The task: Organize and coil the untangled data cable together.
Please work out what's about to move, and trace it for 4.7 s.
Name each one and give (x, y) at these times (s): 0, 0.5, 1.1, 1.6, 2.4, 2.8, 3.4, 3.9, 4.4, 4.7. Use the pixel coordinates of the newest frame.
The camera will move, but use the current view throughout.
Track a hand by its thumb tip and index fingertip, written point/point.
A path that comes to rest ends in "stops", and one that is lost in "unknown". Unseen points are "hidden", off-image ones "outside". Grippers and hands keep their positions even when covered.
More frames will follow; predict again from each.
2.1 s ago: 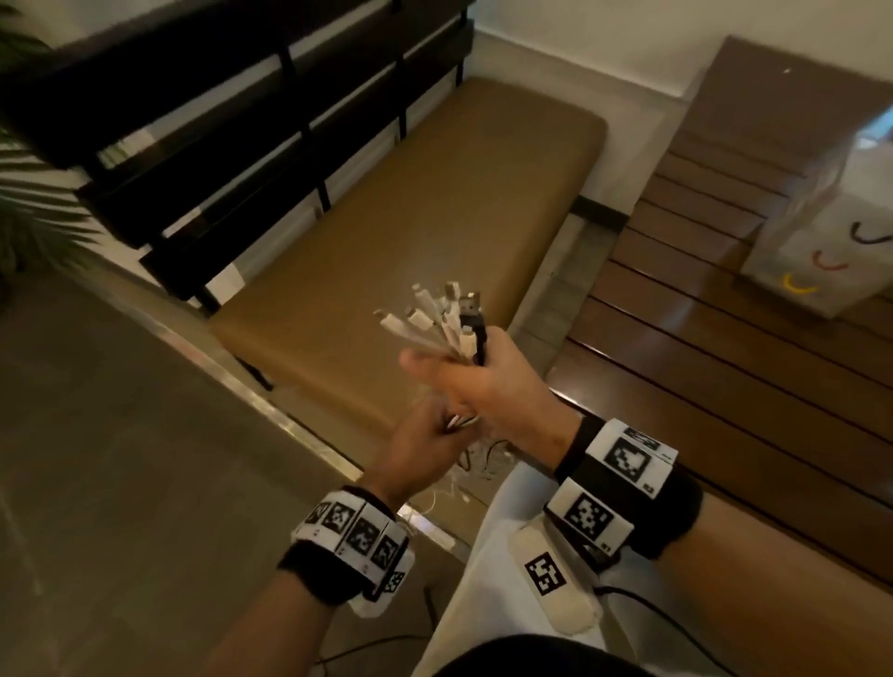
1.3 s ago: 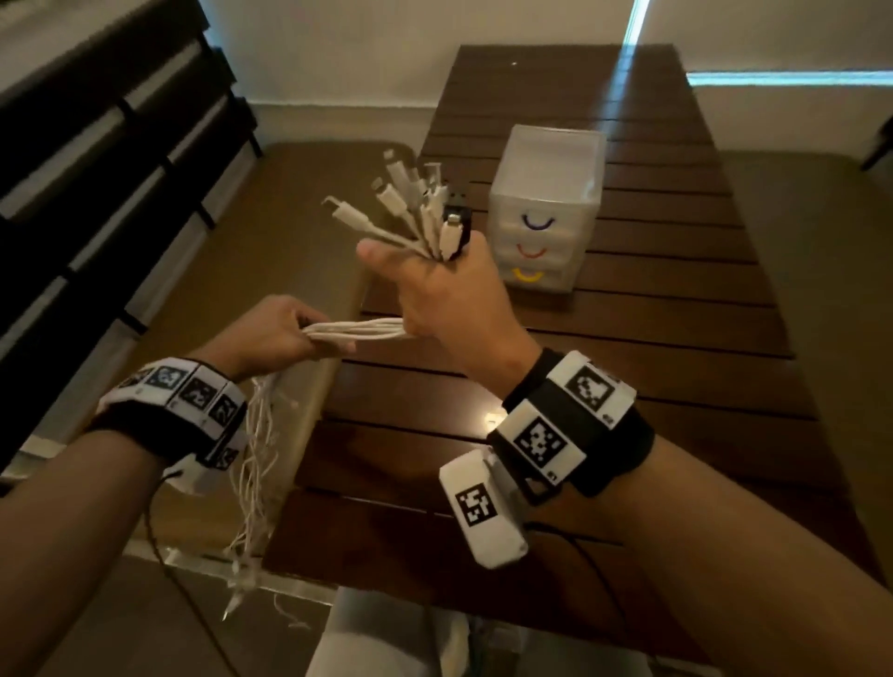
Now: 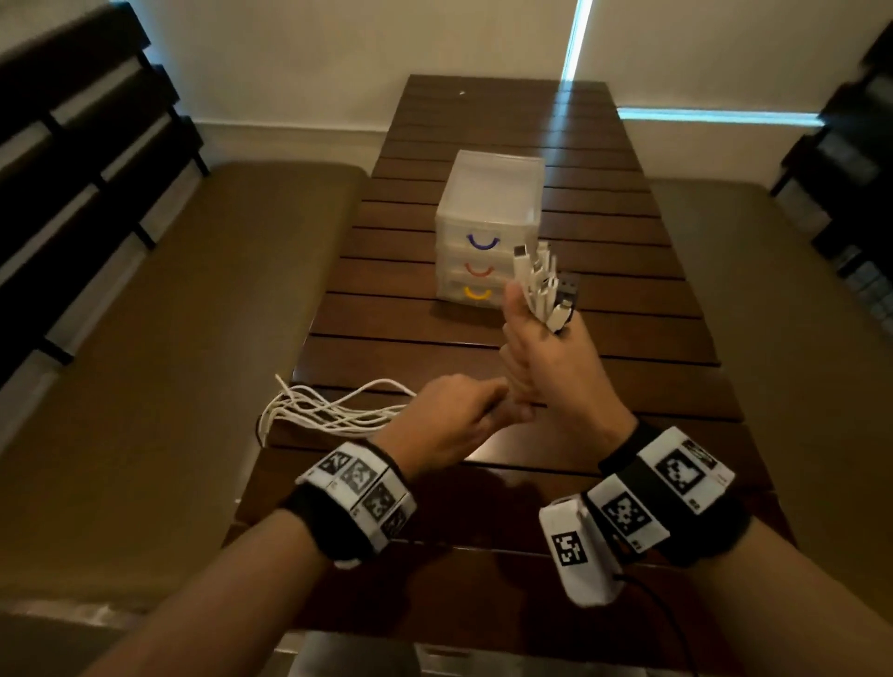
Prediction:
bundle of white data cables: (519, 349) (534, 362) (542, 374) (543, 374) (522, 386) (504, 400) (468, 389) (387, 385) (408, 343) (463, 361)
left hand: (537, 415)/(505, 414) (528, 313)/(539, 244) (531, 330)/(556, 286) (594, 349)/(578, 298) (467, 438)/(450, 452) (458, 417)/(427, 446) (464, 393)/(446, 405) (302, 424)/(300, 422) (277, 349)/(268, 354) (351, 414)/(353, 378)
right hand: (505, 285)/(521, 340) (504, 322)/(520, 372) (514, 334)/(518, 394) (516, 377)/(513, 377) (549, 275)/(560, 351) (494, 308)/(502, 376) (442, 361)/(416, 374) (380, 404)/(416, 403) (440, 360)/(455, 367) (486, 366)/(501, 379)

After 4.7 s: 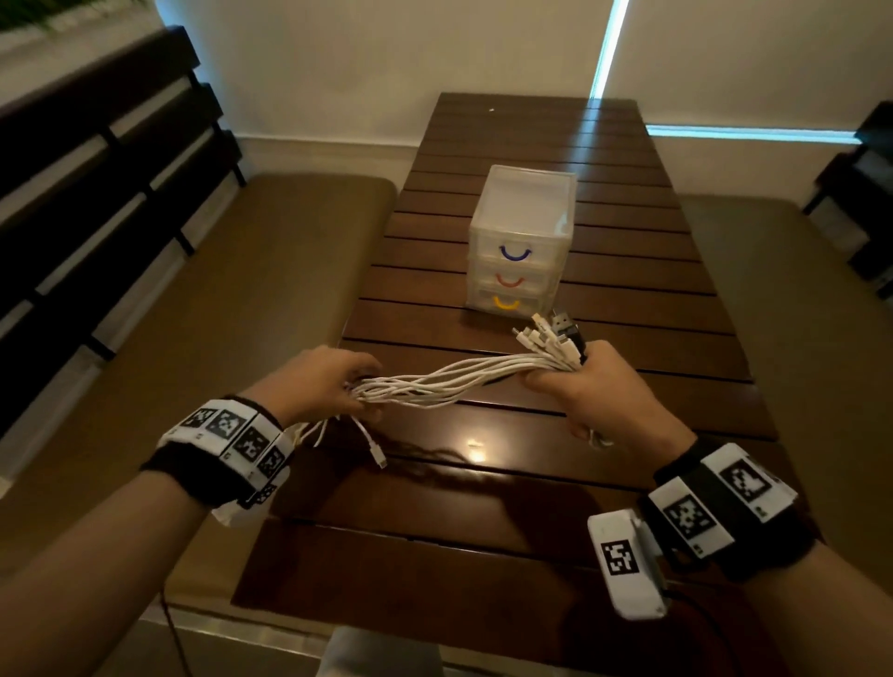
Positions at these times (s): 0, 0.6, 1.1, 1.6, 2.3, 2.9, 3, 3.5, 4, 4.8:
bundle of white data cables: (495, 367) (549, 371) (560, 387) (546, 386) (503, 395) (474, 401) (480, 393) (552, 403) (580, 400) (575, 401)
left hand: (385, 416)/(386, 380) (526, 351)/(509, 394) (532, 335)/(546, 364) (540, 322)/(555, 370) (364, 435)/(356, 436) (268, 417)/(271, 427) (269, 385)/(267, 396) (407, 433)/(395, 341) (580, 433)/(566, 448) (552, 410)/(554, 444)
right hand: (521, 373)/(534, 386) (521, 373)/(534, 397) (538, 350)/(507, 332) (541, 330)/(514, 295) (527, 292)/(508, 344) (483, 296)/(476, 356) (497, 286)/(490, 347) (574, 300)/(576, 360) (601, 320)/(583, 373) (600, 303)/(587, 371)

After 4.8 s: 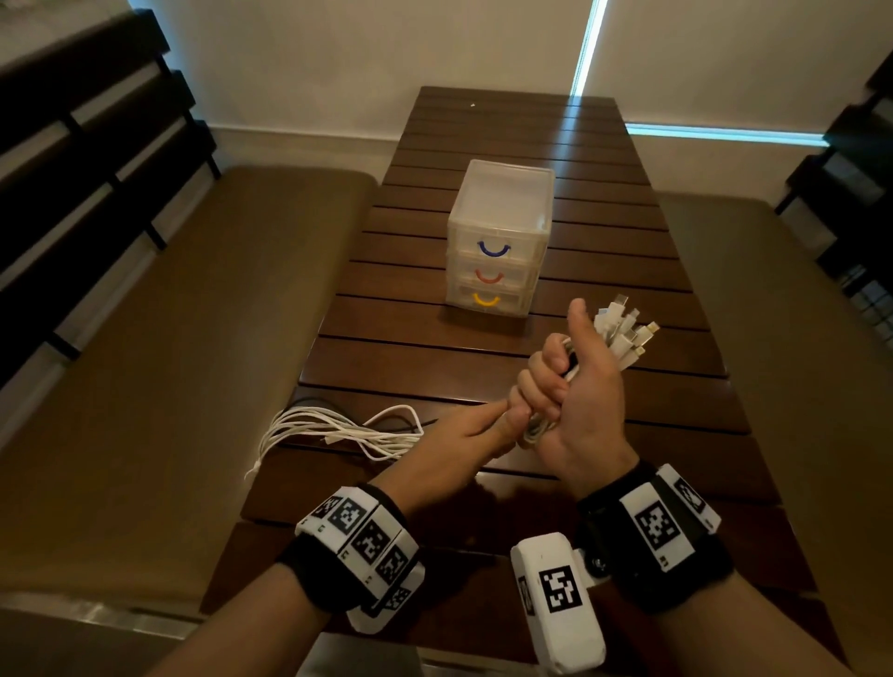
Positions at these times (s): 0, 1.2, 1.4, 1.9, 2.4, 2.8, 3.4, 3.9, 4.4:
bundle of white data cables: (551, 398) (539, 420) (554, 420) (568, 437) (514, 436) (504, 430) (504, 426) (495, 409) (492, 419)
left hand: (528, 408)/(531, 441) (367, 478)/(356, 451) (482, 476)/(484, 374) (475, 447)/(440, 452) (479, 428)/(469, 416) (479, 411)/(446, 395) (469, 405)/(448, 384) (501, 451)/(521, 452) (510, 478)/(508, 471)
right hand: (576, 299)/(563, 368) (535, 326)/(558, 382) (546, 320)/(569, 377) (543, 357)/(568, 397) (473, 396)/(487, 437) (452, 414)/(449, 391) (463, 402)/(460, 411) (467, 380)/(470, 391) (464, 391)/(476, 409)

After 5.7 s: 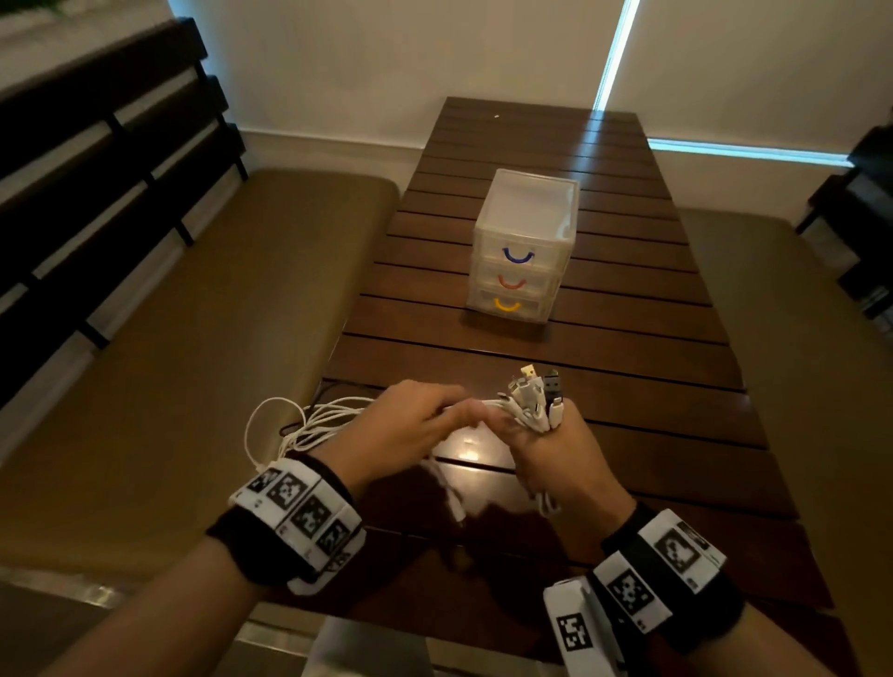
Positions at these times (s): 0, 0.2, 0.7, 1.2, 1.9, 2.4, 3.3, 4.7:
bundle of white data cables: (519, 419) (524, 415) (544, 412) (552, 429) (520, 439) (524, 435) (535, 436) (496, 422)
left hand: (492, 403)/(481, 431) (487, 420)/(447, 441) (444, 430)/(416, 438) (531, 423)/(540, 389) (503, 423)/(505, 457) (509, 438)/(501, 463) (537, 461)/(532, 480) (402, 473)/(387, 475)
right hand: (485, 403)/(480, 418) (486, 401)/(482, 413) (509, 390)/(519, 413) (516, 409)/(515, 430) (509, 393)/(487, 405) (479, 404)/(495, 404) (495, 391)/(513, 412) (466, 369)/(491, 386)

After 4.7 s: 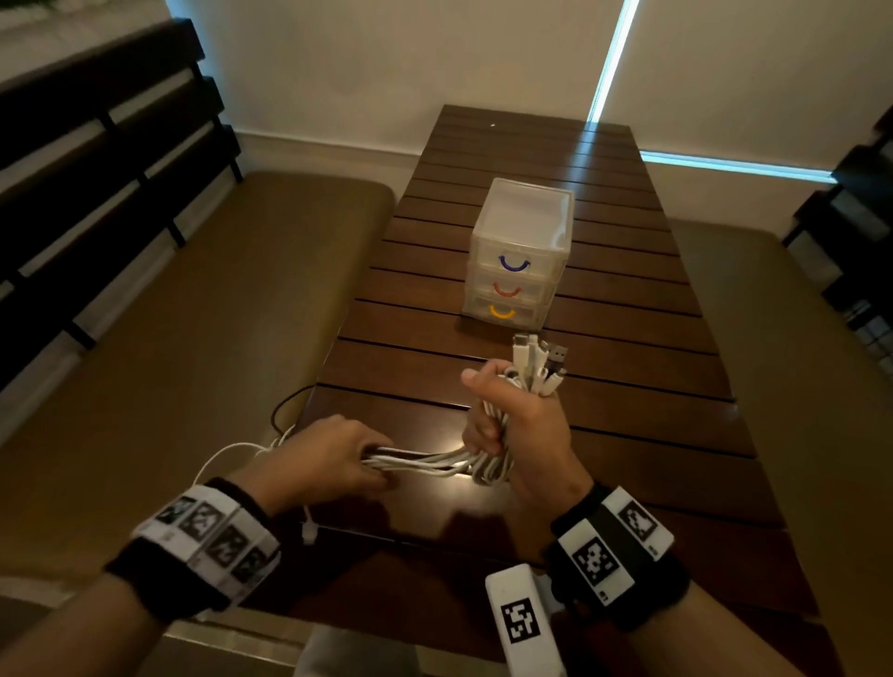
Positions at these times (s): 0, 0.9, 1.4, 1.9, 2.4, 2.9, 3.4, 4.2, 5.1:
bundle of white data cables: (493, 430) (553, 428) (554, 441) (519, 465) (482, 453) (476, 432) (467, 461) (473, 442) (462, 416)
left hand: (397, 479)/(382, 482) (518, 476)/(498, 467) (459, 465)/(464, 513) (394, 379)/(418, 414) (429, 379)/(500, 402) (438, 370)/(475, 381) (437, 386)/(483, 447) (441, 433)/(455, 426) (326, 439)/(298, 445)
right hand: (463, 377)/(488, 394) (530, 365)/(550, 389) (532, 383)/(548, 405) (490, 420)/(507, 441) (449, 420)/(449, 401) (449, 418)/(462, 416) (432, 486)/(427, 438) (458, 468)/(459, 461) (469, 418)/(495, 431)

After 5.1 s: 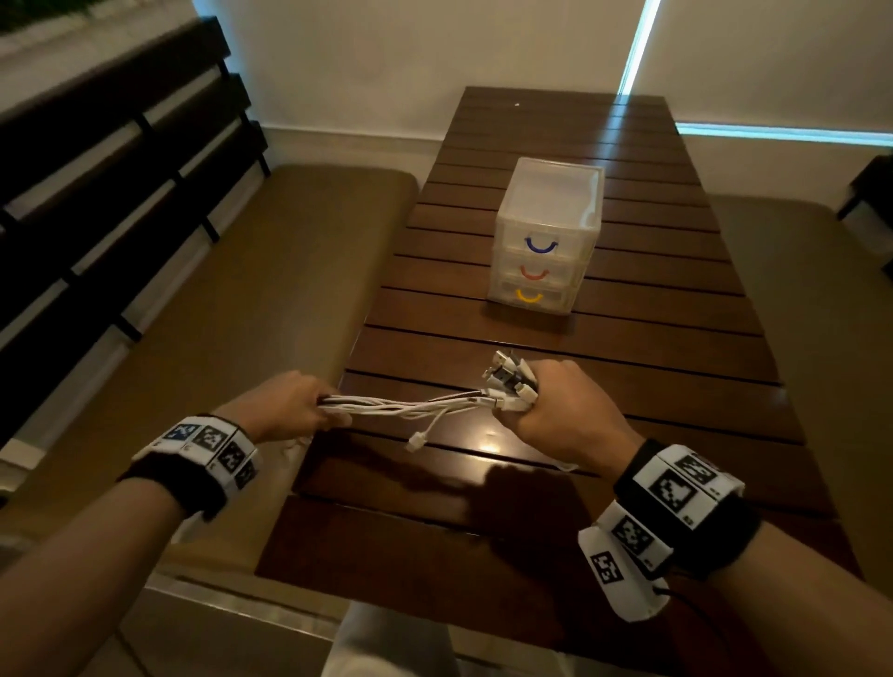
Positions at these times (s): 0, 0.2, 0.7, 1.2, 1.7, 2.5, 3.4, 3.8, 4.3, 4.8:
bundle of white data cables: (488, 401) (486, 398) (517, 403) (542, 415) (534, 415) (527, 410) (536, 406) (526, 427) (532, 414) (555, 385)
left hand: (355, 423)/(328, 429) (322, 427)/(296, 428) (332, 459)/(338, 399) (585, 471)/(570, 443) (564, 475)/(574, 434) (557, 500)/(559, 464) (544, 474)/(550, 461) (538, 514)/(536, 508) (539, 507)/(512, 501) (467, 349)/(463, 394)
right hand: (496, 403)/(522, 414) (494, 398)/(520, 410) (517, 412)/(530, 418) (511, 402)/(522, 403) (501, 400)/(505, 397) (498, 386)/(514, 385) (498, 433)/(481, 404) (512, 445)/(477, 432) (498, 421)/(505, 421) (503, 366)/(543, 386)

